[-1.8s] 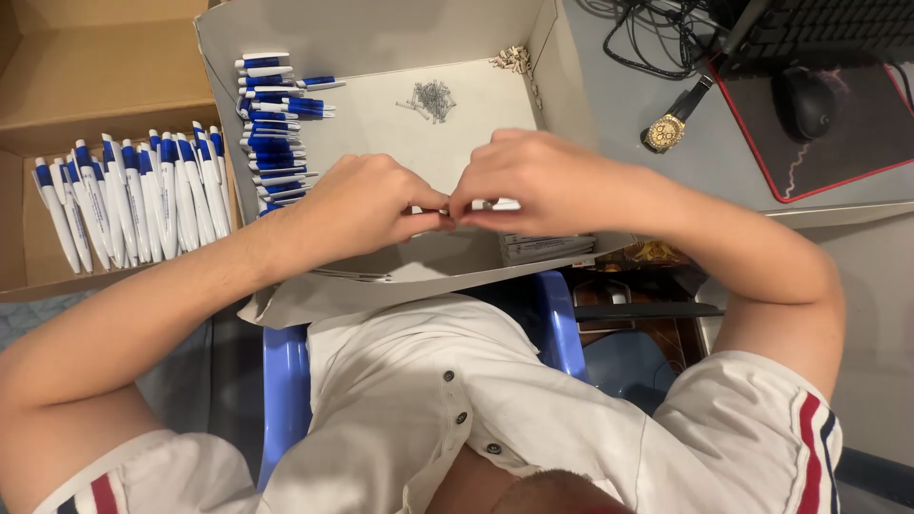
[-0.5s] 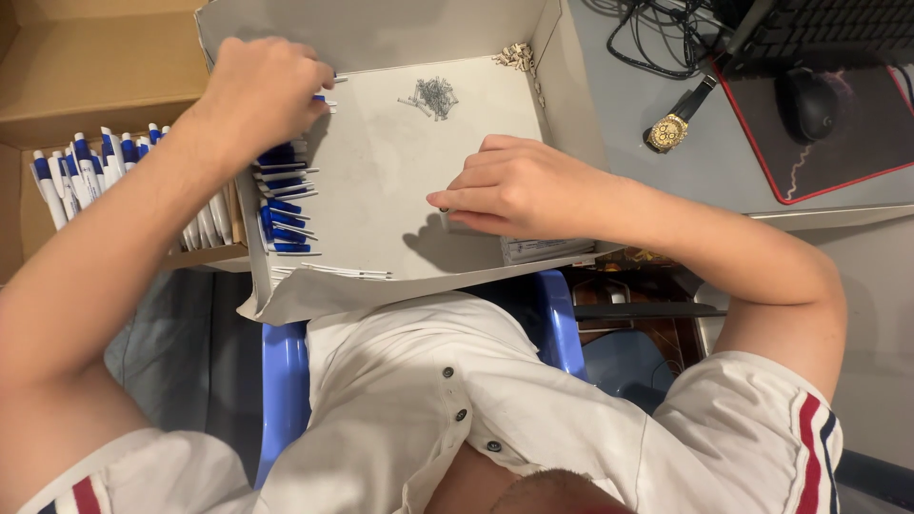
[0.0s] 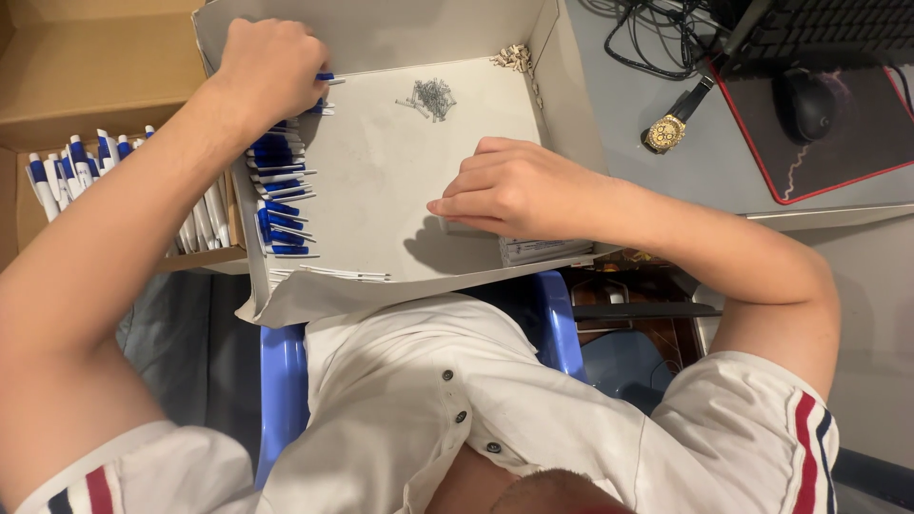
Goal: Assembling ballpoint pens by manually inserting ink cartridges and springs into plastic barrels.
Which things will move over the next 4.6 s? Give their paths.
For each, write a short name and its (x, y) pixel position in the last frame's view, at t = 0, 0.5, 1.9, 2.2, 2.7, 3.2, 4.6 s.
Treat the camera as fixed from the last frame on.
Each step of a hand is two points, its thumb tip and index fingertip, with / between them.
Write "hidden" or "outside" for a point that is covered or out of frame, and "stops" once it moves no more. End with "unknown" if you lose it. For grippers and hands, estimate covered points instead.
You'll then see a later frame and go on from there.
blue pen top with white clicker: (324, 77) (329, 78) (369, 89) (396, 157) (416, 181) (430, 192) (437, 204)
left hand: (310, 78)/(298, 84) (312, 84)/(302, 88) (375, 92)/(361, 76) (383, 137)/(380, 143) (401, 170)/(398, 174) (423, 193)/(413, 187) (415, 199)/(413, 212)
right hand: (447, 218)/(436, 209) (450, 223)/(444, 214) (463, 197)/(438, 194) (489, 175)/(461, 178) (460, 179)/(458, 186) (452, 185)/(448, 182) (483, 205)/(412, 158)

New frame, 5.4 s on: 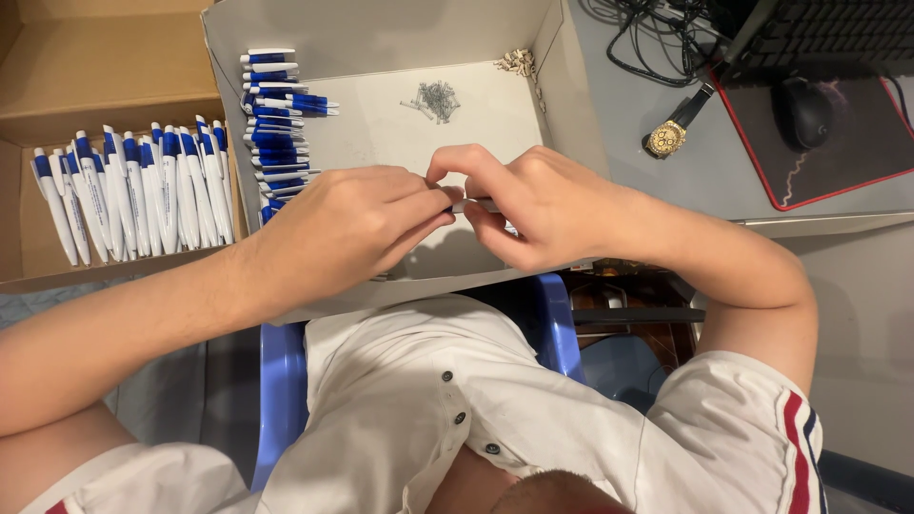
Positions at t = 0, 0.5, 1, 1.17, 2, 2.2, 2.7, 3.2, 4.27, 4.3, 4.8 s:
white pen barrel: (500, 210) (469, 183) (478, 216) (479, 219) (480, 213) (478, 214) (481, 216) (481, 221) (470, 210) stops
blue pen top with white clicker: (447, 210) (383, 190) (388, 223) (382, 232) (393, 229) (393, 228) (396, 231) (398, 232) (379, 224) stops
left hand: (441, 218)/(435, 215) (400, 199)/(406, 185) (408, 233)/(409, 204) (412, 237)/(403, 219) (413, 230)/(415, 216) (389, 234)/(416, 206) (408, 230)/(410, 219) (412, 232)/(417, 223) (394, 224)/(395, 208) stops
right hand: (487, 209)/(440, 174) (512, 211)/(502, 155) (531, 212)/(520, 210) (528, 211)/(518, 206) (529, 200)/(515, 207) (530, 201)/(517, 215) (533, 201)/(522, 218) (536, 200)/(537, 247) (520, 205)/(511, 197) (520, 204)/(510, 198) (515, 208)/(505, 224)

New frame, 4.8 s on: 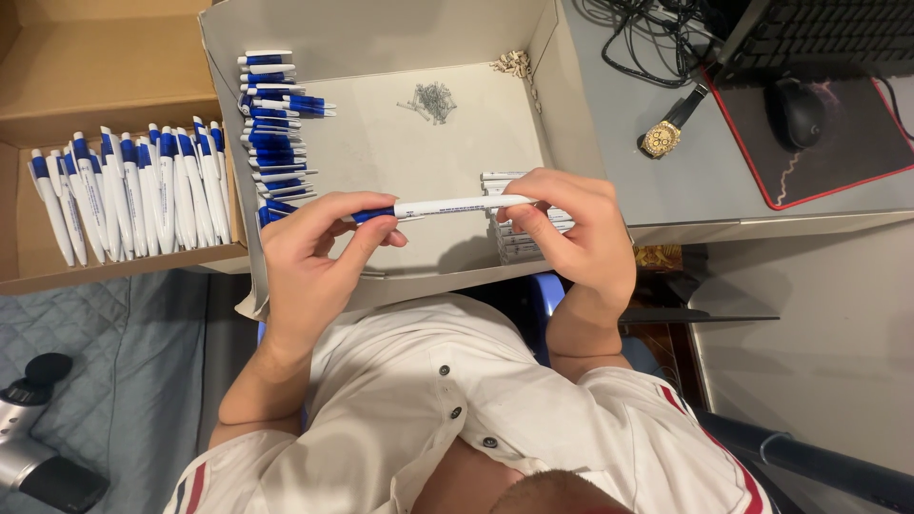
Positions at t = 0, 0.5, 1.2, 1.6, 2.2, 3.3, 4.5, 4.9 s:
left hand: (391, 217)/(393, 201) (402, 223)/(401, 205) (408, 230)/(404, 212) (392, 216)/(392, 202) (397, 220)/(402, 210) (406, 227)/(406, 212) (387, 217)/(386, 196) (395, 220)/(391, 202)
right hand: (510, 199)/(500, 215) (517, 197)/(518, 237) (531, 198)/(547, 253) (506, 209)/(501, 193) (504, 206)/(503, 229) (521, 205)/(520, 250) (514, 200)/(499, 190) (513, 205)/(494, 204)

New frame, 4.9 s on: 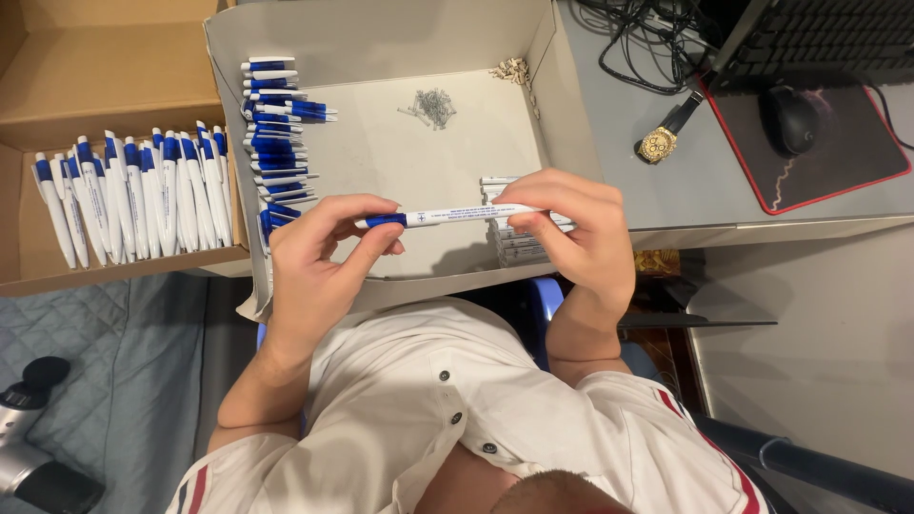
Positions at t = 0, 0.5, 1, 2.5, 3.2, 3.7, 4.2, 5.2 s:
white pen barrel: (473, 213) (478, 218) (477, 221) (473, 210) (473, 214) (479, 218) (467, 256) (96, 259)
blue pen top with white clicker: (386, 220) (392, 225) (401, 225) (387, 220) (388, 220) (398, 232) (396, 284) outside
left hand: (397, 223)/(393, 205) (402, 229)/(402, 218) (409, 231)/(403, 226) (393, 224)/(392, 210) (399, 227)/(386, 201) (397, 241)/(396, 217) (402, 304)/(398, 268) (6, 199)/(55, 207)
right hand: (512, 208)/(493, 208) (519, 206)/(517, 237) (534, 201)/(538, 248) (510, 208)/(501, 199) (512, 203)/(503, 220) (520, 208)/(505, 218) (526, 236)/(511, 232) (537, 218)/(514, 231)

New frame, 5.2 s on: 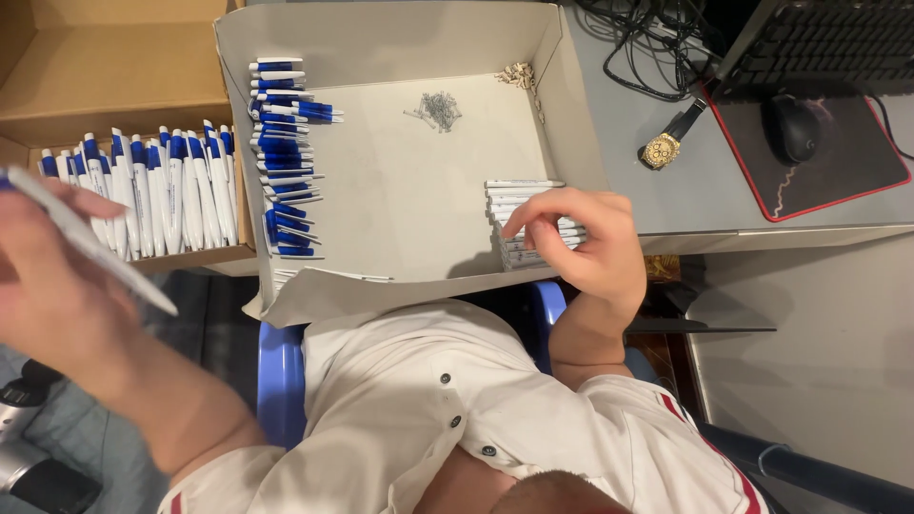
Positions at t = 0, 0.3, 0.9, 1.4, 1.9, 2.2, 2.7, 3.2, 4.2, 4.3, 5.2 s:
white pen barrel: (103, 256) (95, 224) (85, 186) (68, 210) (61, 213) stops
blue pen top with white clicker: (6, 180) (33, 156) (62, 131) (40, 145) (47, 153) (44, 156) (35, 170) stops
left hand: (15, 195)/(63, 203) (10, 118)/outside (70, 134)/(50, 123) (45, 146)/(36, 144) (49, 156)/(28, 149) (53, 146)/(38, 147) (250, 69)/(246, 77) (553, 221)/(550, 215) (555, 216)/(603, 218) (560, 218)/(605, 218) (464, 168)/(449, 122)
right hand: (541, 222)/(519, 234) (535, 228)/(515, 238) (538, 232)/(517, 245) (536, 225)/(518, 242) (533, 225)/(512, 238) (529, 224)/(511, 241) (460, 235)/(473, 233) (411, 238)/(411, 233) (460, 244)/(453, 233) (462, 244)/(455, 233) (425, 199)/(426, 196)

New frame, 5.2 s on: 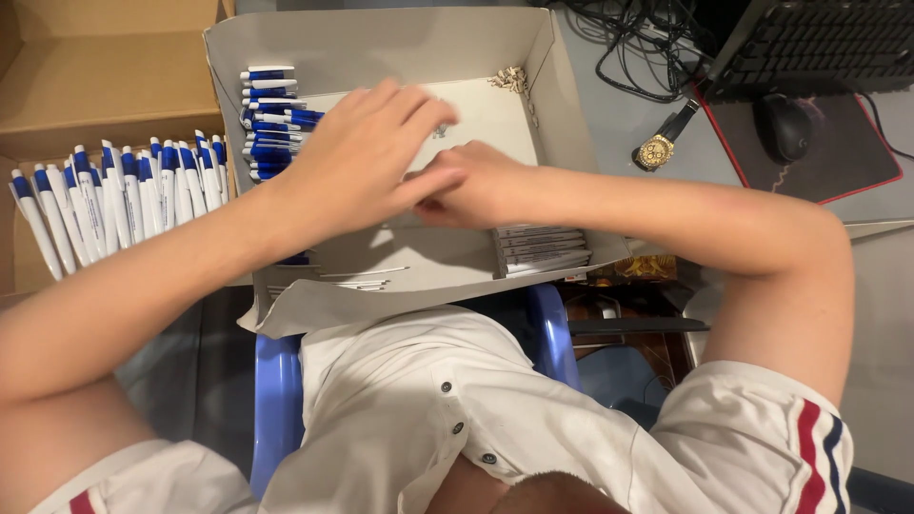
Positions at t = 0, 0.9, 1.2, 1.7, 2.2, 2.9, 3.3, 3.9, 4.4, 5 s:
thin white ink cartridge: hidden (354, 181) (351, 186) (352, 197) (355, 198) (355, 194) (350, 178) (405, 216) (401, 223) (388, 220)
small metal spring: hidden hidden hidden hidden hidden hidden (407, 137) (436, 208) (427, 223) (413, 216)
left hand: (459, 173)/(443, 126) (349, 185)/(349, 185) (344, 191)/(346, 190) (352, 196)/(353, 200) (352, 197)/(353, 202) (351, 195)/(352, 200) (340, 183)/(346, 175) (392, 218)/(395, 216) (405, 225)/(402, 218) (386, 220)/(381, 214)
right hand: (421, 203)/(422, 200) (473, 121)/(471, 127) (445, 112)/(445, 119) (413, 116)/(412, 119) (412, 113)/(413, 116) (414, 105)/(412, 99) (420, 141)/(408, 135) (448, 211)/(437, 207) (437, 230)/(425, 218) (468, 172)/(473, 163)

